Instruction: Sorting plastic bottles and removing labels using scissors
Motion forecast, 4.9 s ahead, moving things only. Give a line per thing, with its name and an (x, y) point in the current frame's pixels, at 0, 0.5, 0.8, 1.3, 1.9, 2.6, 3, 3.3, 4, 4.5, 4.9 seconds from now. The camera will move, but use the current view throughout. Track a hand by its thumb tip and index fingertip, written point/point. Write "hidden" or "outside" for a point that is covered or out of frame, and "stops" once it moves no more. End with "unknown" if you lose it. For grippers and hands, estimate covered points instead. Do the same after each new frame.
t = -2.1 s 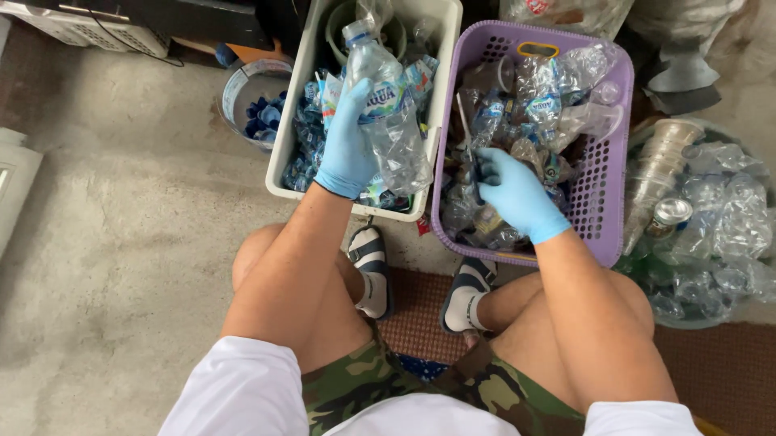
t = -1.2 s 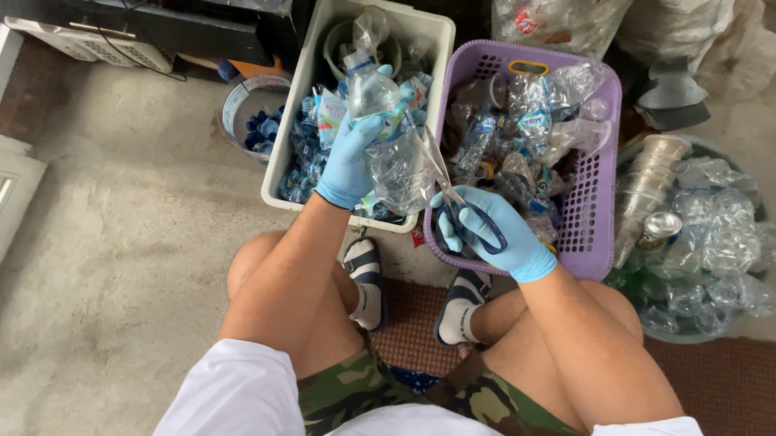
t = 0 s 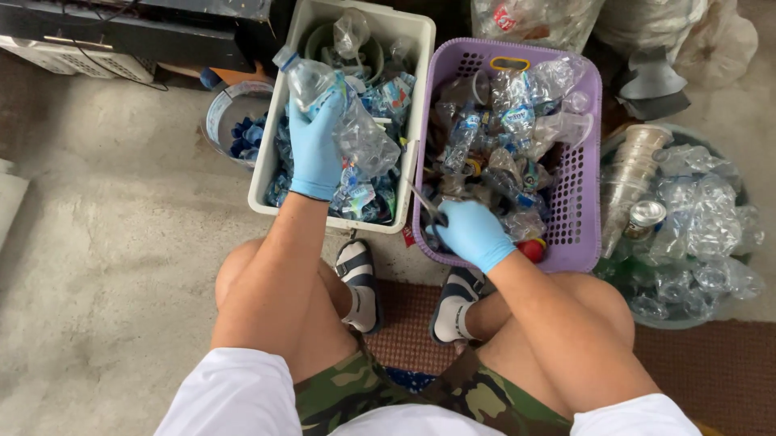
blue-handled scissors: (432, 212) (421, 227) stops
clear crumpled Aqua bottle: (343, 117) (354, 119) (357, 118) (378, 127) (423, 137) (417, 138) (418, 139) (419, 135) (423, 138) stops
blue and green Aqua label: (336, 99) (347, 104) (351, 103) (373, 114) (420, 134) stops
left hand: (339, 93)/(308, 69) (359, 93)/(319, 66) (359, 94)/(322, 68) (382, 109)/(349, 81) (433, 142)/(376, 99) (416, 140)/(404, 151) (406, 140)/(405, 149) (427, 148)/(411, 153) (411, 141)/(407, 150) (413, 135)/(405, 137) (406, 130)/(395, 128)
right hand: (432, 224)/(438, 217) (422, 245)/(433, 236) (422, 247)/(435, 239) (439, 190)/(446, 173) (427, 178)/(447, 134) (424, 178)/(437, 132) (426, 177)/(438, 131) (432, 175)/(440, 133) (435, 173)/(440, 126) stops

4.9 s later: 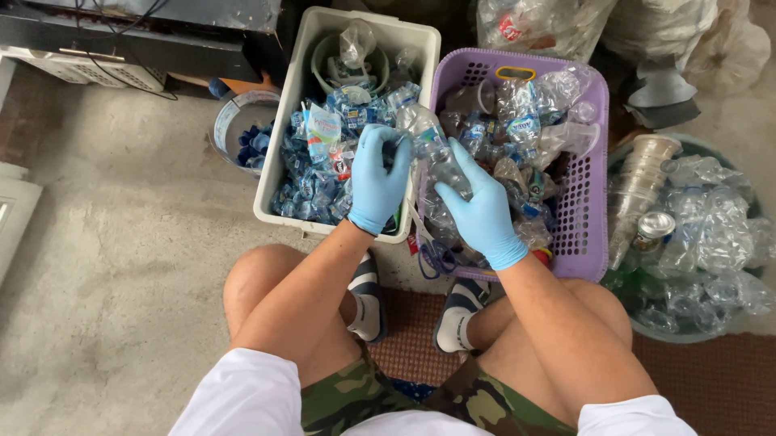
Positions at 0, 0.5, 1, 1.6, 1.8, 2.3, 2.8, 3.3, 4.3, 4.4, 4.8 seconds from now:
clear crumpled Aqua bottle: (432, 153) (436, 155) (432, 152) (429, 153) (432, 158) (428, 145) (434, 144) (458, 138) (602, 121) (648, 135) outside
blue and green Aqua label: (423, 142) (412, 137) (405, 140) (406, 147) (396, 143) (393, 143) (402, 147) (369, 138) hidden hidden hidden
left hand: (410, 141)/(399, 140) (408, 132)/(410, 139) (408, 126)/(409, 127) (413, 144)/(406, 152) (406, 141)/(398, 150) (404, 140)/(392, 151) (404, 144)/(394, 150) (377, 141)/(373, 134) (456, 133)/(466, 123) (473, 132)/(485, 121) (511, 148)/(529, 139)
right hand: (439, 185)/(450, 139) (448, 178)/(458, 140) (443, 181)/(434, 172) (436, 191)/(444, 141) (438, 191)/(447, 146) (441, 182)/(461, 130) (421, 190)/(447, 141) (459, 167)/(475, 141) (602, 144)/(619, 124) (646, 155)/(661, 134) outside

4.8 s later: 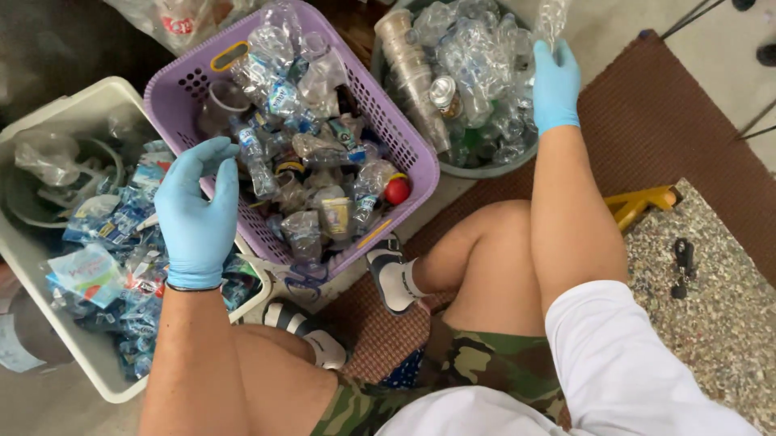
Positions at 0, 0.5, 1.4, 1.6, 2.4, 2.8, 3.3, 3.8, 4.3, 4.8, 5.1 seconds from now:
blue-handled scissors: (291, 274) (291, 274) (291, 274) (291, 274) (291, 274) (291, 274) (291, 274) (291, 274) (267, 264) (206, 256) (209, 290)
clear crumpled Aqua bottle: (552, 24) (515, 62) (494, 75) (494, 75) (494, 75) (494, 75) (494, 75) (494, 75) (494, 75) hidden hidden
clear bottle with blue neck ring: (255, 160) (255, 160) (255, 160) (255, 160) (239, 153) (172, 172) (139, 280) (54, 291) (45, 305) (68, 293) (67, 291)
blue Aqua label: (249, 143) (249, 143) (249, 143) (249, 143) (241, 145) (168, 155) (145, 243) (43, 263) (45, 275) (81, 261) (78, 261)
left hand: (223, 165)/(229, 144) (248, 162)/(253, 145) (229, 204)/(227, 187) (222, 225)/(217, 208) (208, 252)/(201, 236) (152, 212)/(125, 201) (128, 246)/(134, 218) (41, 259)/(28, 250) (3, 289)/(2, 254) (46, 265)/(43, 235) (55, 260)/(32, 239)
right hand: (539, 42)/(555, 37) (529, 70)/(556, 66) (317, 137)/(314, 117) (290, 158)/(290, 132) (240, 179)/(263, 173) (217, 174)/(230, 154) (202, 321)/(192, 255) (273, 279)/(275, 256) (286, 266)/(279, 258) (214, 256)/(208, 265) (223, 290)/(213, 295)

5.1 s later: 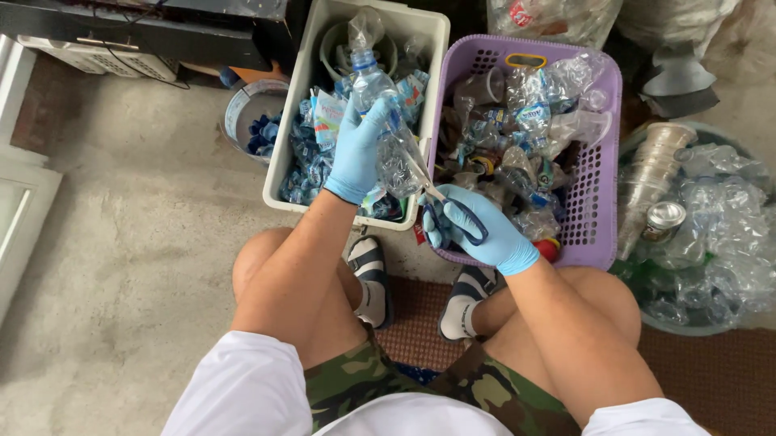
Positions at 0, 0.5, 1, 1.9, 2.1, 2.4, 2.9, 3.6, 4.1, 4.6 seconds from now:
blue-handled scissors: (436, 196) (425, 193) (424, 195) (433, 226) (434, 226) (433, 229) (427, 231) stops
clear bottle with blue neck ring: (386, 124) (388, 127) (387, 126) (318, 106) (315, 107) (316, 106) (370, 134) (405, 125) (408, 125) (401, 123)
blue Aqua label: (384, 111) (389, 115) (387, 116) (311, 91) (309, 93) (310, 91) (376, 126) (406, 128) (399, 126) (398, 124)
left hand: (387, 101)/(381, 78) (389, 105)/(370, 80) (386, 105)/(370, 80) (299, 79)/(321, 49) (296, 78)/(323, 49) (303, 79)/(326, 47) (399, 117)/(400, 94) (417, 142)/(404, 141) (399, 131)/(395, 128) (407, 131)/(404, 132)
right hand: (444, 204)/(425, 201) (427, 205)/(423, 199) (421, 210)/(424, 196) (446, 238)/(444, 238) (444, 239)/(446, 240) (439, 235)/(451, 234) (390, 192)/(437, 120) (416, 183)/(463, 115) (406, 188)/(446, 117) (421, 175)/(425, 129)

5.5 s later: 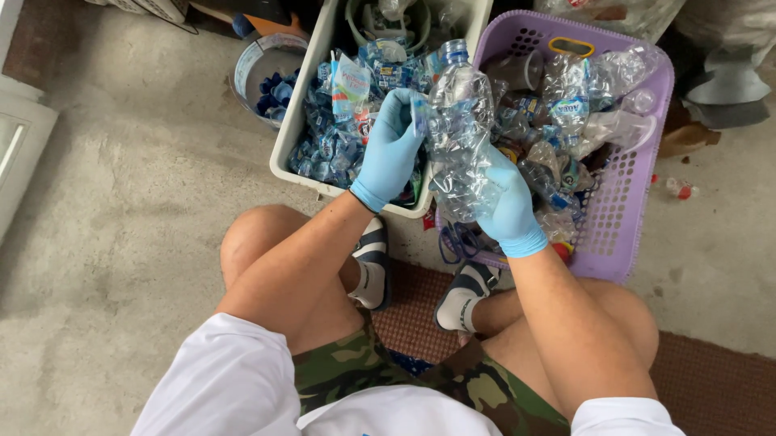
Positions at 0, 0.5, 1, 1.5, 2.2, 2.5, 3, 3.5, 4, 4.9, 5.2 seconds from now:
clear bottle with blue neck ring: (461, 131) (459, 127) (448, 133) (459, 135) (461, 134) (465, 137) (495, 129) (491, 136) (576, 127) (671, 277) (627, 282)
blue Aqua label: (422, 114) (420, 107) (420, 119) (441, 122) (434, 127) (435, 127) (372, 87) (364, 73) hidden hidden hidden
left hand: (420, 108)/(417, 112) (426, 111)/(426, 105) (436, 124)/(430, 122) (440, 121)/(434, 115) (439, 132)/(440, 130) (437, 133)/(436, 130) (380, 96)/(376, 82) (375, 77)/(369, 58) (483, 185)/(493, 163) (541, 214)/(558, 199) (526, 212)/(541, 199)
right hand: (464, 172)/(448, 130) (474, 154)/(462, 137) (435, 174)/(453, 132) (464, 168)/(480, 117) (480, 151)/(489, 110) (449, 165)/(495, 112) (492, 148)/(527, 106) (491, 147)/(520, 107) (584, 139)/(616, 108) (682, 271)/(675, 273) (683, 252)/(704, 265)

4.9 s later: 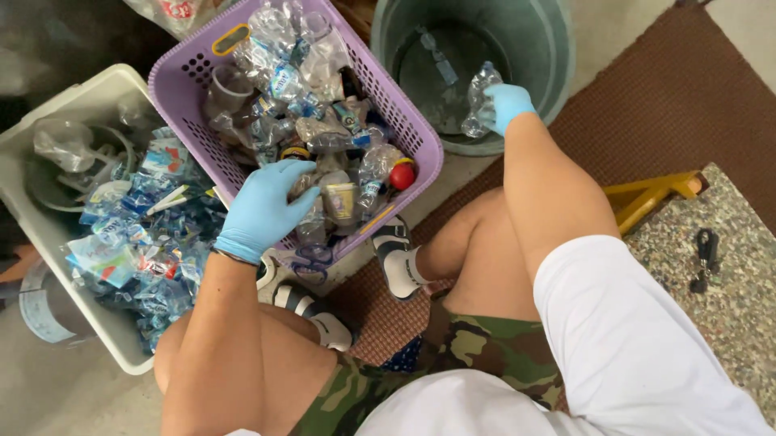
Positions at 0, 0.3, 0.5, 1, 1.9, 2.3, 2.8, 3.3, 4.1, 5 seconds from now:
blue-handled scissors: (299, 257) (299, 257) (299, 257) (299, 257) (299, 257) (299, 257) (299, 257) (299, 257) (292, 256) (203, 229)
clear bottle with blue neck ring: (481, 101) (467, 131) (467, 131) (467, 131) (467, 131) (467, 131) (467, 131) (467, 131) hidden hidden
crushed clear bottle with label: (375, 178) (375, 178) (375, 178) (370, 172) (181, 210) (110, 268) (162, 242) (153, 233) (66, 272) (6, 285)
left hand: (313, 189)/(314, 164) (310, 195)/(310, 173) (311, 202)/(310, 179) (288, 220)/(280, 195) (242, 186)/(187, 152) (104, 207)/(106, 199) (153, 200)/(161, 206) (143, 198)/(154, 198) (62, 230)/(59, 207) (0, 248)/(5, 209)
right hand: (482, 89)/(483, 93) (472, 74)/(495, 66) (412, 74)/(410, 58) (374, 186)/(368, 181) (229, 198)/(226, 179) (183, 272)/(186, 258) (220, 263)/(228, 257) (211, 253)/(222, 248) (311, 274)/(305, 252) (206, 247)/(197, 238)

